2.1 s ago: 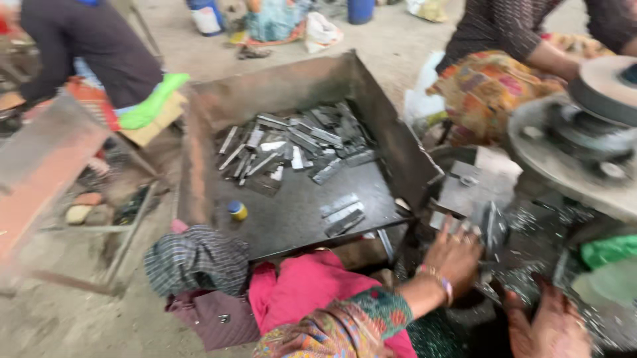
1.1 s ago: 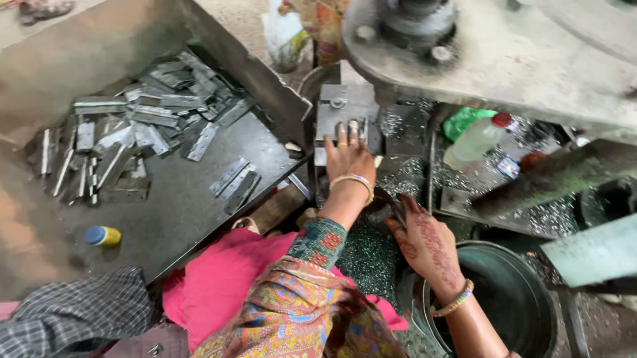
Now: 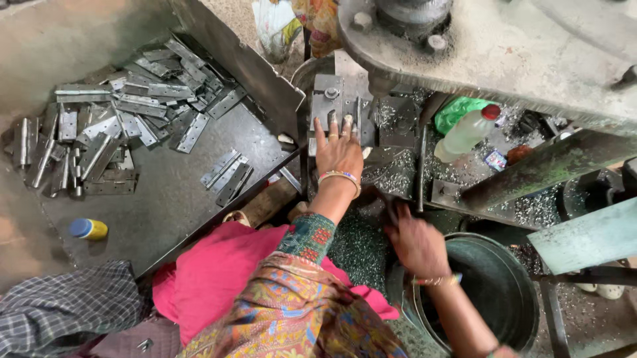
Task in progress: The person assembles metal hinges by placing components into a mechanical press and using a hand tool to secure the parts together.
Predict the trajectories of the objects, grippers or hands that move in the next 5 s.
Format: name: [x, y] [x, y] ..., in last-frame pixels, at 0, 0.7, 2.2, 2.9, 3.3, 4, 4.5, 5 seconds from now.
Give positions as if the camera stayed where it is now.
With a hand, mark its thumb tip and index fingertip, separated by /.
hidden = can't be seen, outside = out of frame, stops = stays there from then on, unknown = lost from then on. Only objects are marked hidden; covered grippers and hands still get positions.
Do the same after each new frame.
dark bent press lever: [390, 211] [391, 210] [375, 187] [375, 182] [375, 182] [374, 178] [387, 198] hidden
steel hinge: [356, 117] [356, 120] [343, 83] hidden hidden hidden hidden hidden
dark steel hinge: [234, 185] [234, 185] [234, 185] [230, 180] [227, 176] [209, 170] [366, 176] [343, 230]
left hand: [351, 155]/[348, 136] [355, 146]/[351, 132] [347, 116]/[345, 105] [228, 181]/[227, 178] [224, 182]/[222, 176] [238, 175]/[222, 172] [378, 184]/[370, 168] [355, 220]/[336, 170]
right hand: [388, 230]/[400, 213] [392, 229]/[395, 208] [387, 199]/[403, 174] [397, 166]/[403, 160] [393, 167]/[405, 160] [388, 176]/[397, 155] [390, 196]/[396, 157] unknown

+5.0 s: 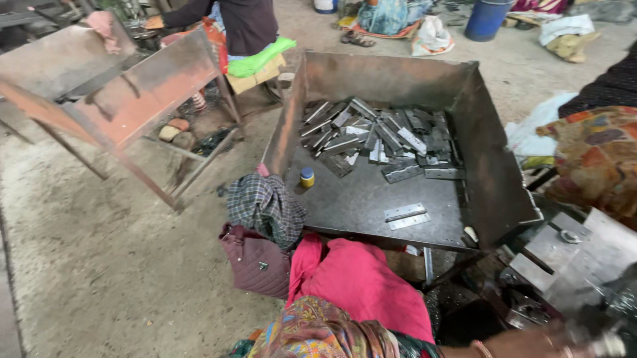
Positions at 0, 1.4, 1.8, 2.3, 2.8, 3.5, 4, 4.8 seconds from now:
dark steel hinge: [597, 330] [564, 281] [579, 281] [587, 269] [591, 264] [591, 280] [589, 298] [578, 277]
left hand: [552, 340]/[575, 288] [527, 292]/[536, 286] [550, 293]/[552, 283] [554, 293]/[553, 279] [554, 281]/[561, 271] [559, 311]/[562, 282] [603, 312]/[593, 300] [565, 304]/[560, 275]

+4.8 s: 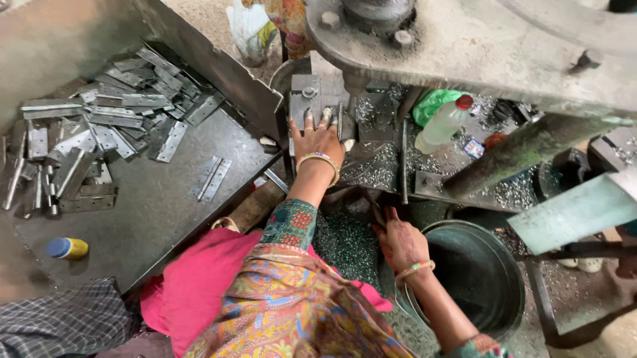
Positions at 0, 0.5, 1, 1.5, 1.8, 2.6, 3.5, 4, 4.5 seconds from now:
dark bent press lever: [377, 213] [376, 212] [377, 220] [377, 206] [377, 219] [373, 202] [355, 188] [373, 196] [375, 210]
dark steel hinge: [338, 121] [334, 130] [334, 136] [335, 112] [335, 93] [329, 94] stops
shiny steel hinge: [211, 179] [211, 179] [211, 179] [211, 179] [211, 179] [211, 179] [209, 178] [341, 148] [336, 131]
left hand: [350, 145]/[335, 125] [345, 162]/[332, 142] [333, 162]/[331, 149] [334, 149]/[333, 136] [340, 128]/[335, 120] [265, 155]/[260, 144] [220, 185]/[203, 181] [346, 171]/[340, 160] [347, 160]/[333, 145]
right hand: [379, 231]/[390, 220] [378, 233]/[387, 219] [375, 238]/[381, 220] [377, 229]/[386, 215] [380, 237]/[387, 219] [384, 215]/[406, 189] [363, 187]/[376, 177] [369, 204]/[379, 183] [378, 233]/[386, 215]

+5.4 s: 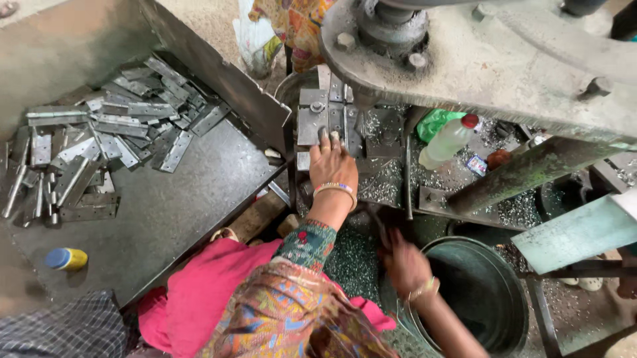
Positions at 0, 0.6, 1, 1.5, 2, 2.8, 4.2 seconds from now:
dark bent press lever: [382, 231] [388, 232] [383, 239] [393, 212] [385, 215] [378, 224] [385, 237]
shiny steel hinge: [343, 125] [353, 113] [351, 105] [362, 165] [363, 152] [341, 150] [349, 132]
left hand: [344, 171]/[339, 150] [352, 152]/[348, 137] [349, 131]/[347, 123] [357, 192]/[354, 172] [368, 155]/[356, 154] [330, 173]/[334, 165] [344, 164]/[343, 153]
right hand: [382, 247]/[390, 227] [389, 258]/[399, 232] [387, 260]/[396, 233] [400, 200]/[425, 170] [390, 214]/[401, 196] [374, 245]/[390, 225] [386, 252]/[395, 229]

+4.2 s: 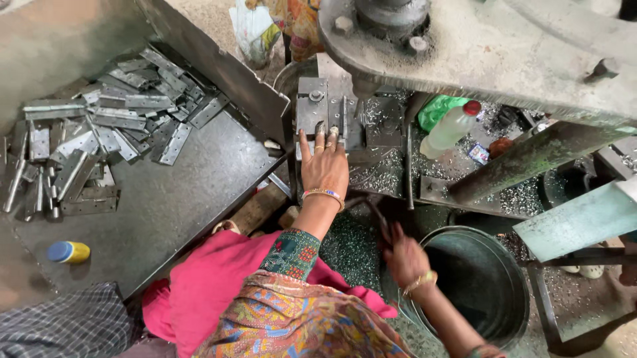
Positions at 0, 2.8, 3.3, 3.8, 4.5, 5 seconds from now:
dark bent press lever: [383, 225] hidden hidden hidden [381, 208] [391, 225]
grey steel hinge: [208, 109] [213, 133] [208, 186] stops
dark tarnished hinge: [90, 201] [90, 201] [98, 196] [177, 240] stops
dark steel hinge: hidden hidden [78, 184] [173, 207] [347, 156] [353, 142]
left hand: [340, 153]/[339, 141] [233, 152]/[223, 141] [112, 175]/[65, 169] [162, 218]/[160, 210] [358, 183]/[359, 164] [352, 171]/[348, 158]

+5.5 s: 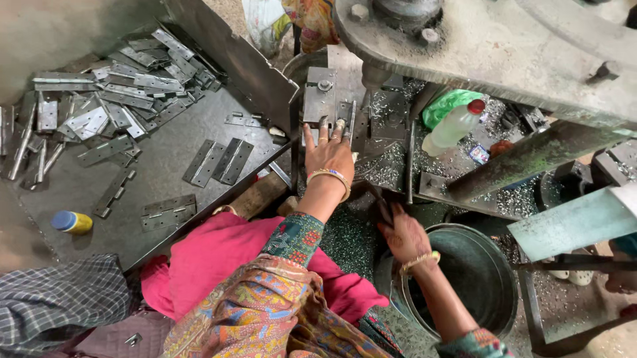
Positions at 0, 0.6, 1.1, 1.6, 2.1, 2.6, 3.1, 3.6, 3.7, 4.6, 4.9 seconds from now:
dark bent press lever: [383, 209] [383, 209] [379, 210] [375, 186] [377, 185] [374, 185] [380, 188] [376, 185] [379, 191] [383, 187] [381, 206]
dark steel hinge: [349, 119] [352, 117] [344, 105] [349, 100] [349, 86] [346, 92] [378, 118] [352, 126] [350, 113] [355, 116] [350, 110]
left hand: [343, 153]/[344, 137] [338, 155]/[342, 136] [347, 152]/[343, 127] [347, 137]/[347, 127] [345, 119]/[345, 111] [347, 126]/[345, 106] [370, 140]/[376, 125] [367, 160]/[347, 135] [368, 145]/[346, 124] [346, 153]/[346, 133] [352, 148]/[344, 131]
right hand: [380, 219]/[390, 207] [383, 229]/[392, 215] [383, 238]/[384, 210] [387, 215]/[390, 206] [391, 221]/[395, 197] [388, 217]/[391, 202] [384, 211]/[391, 199] [386, 214]/[391, 197] [385, 221]/[391, 199] [387, 217]/[395, 203] [384, 230]/[394, 216]

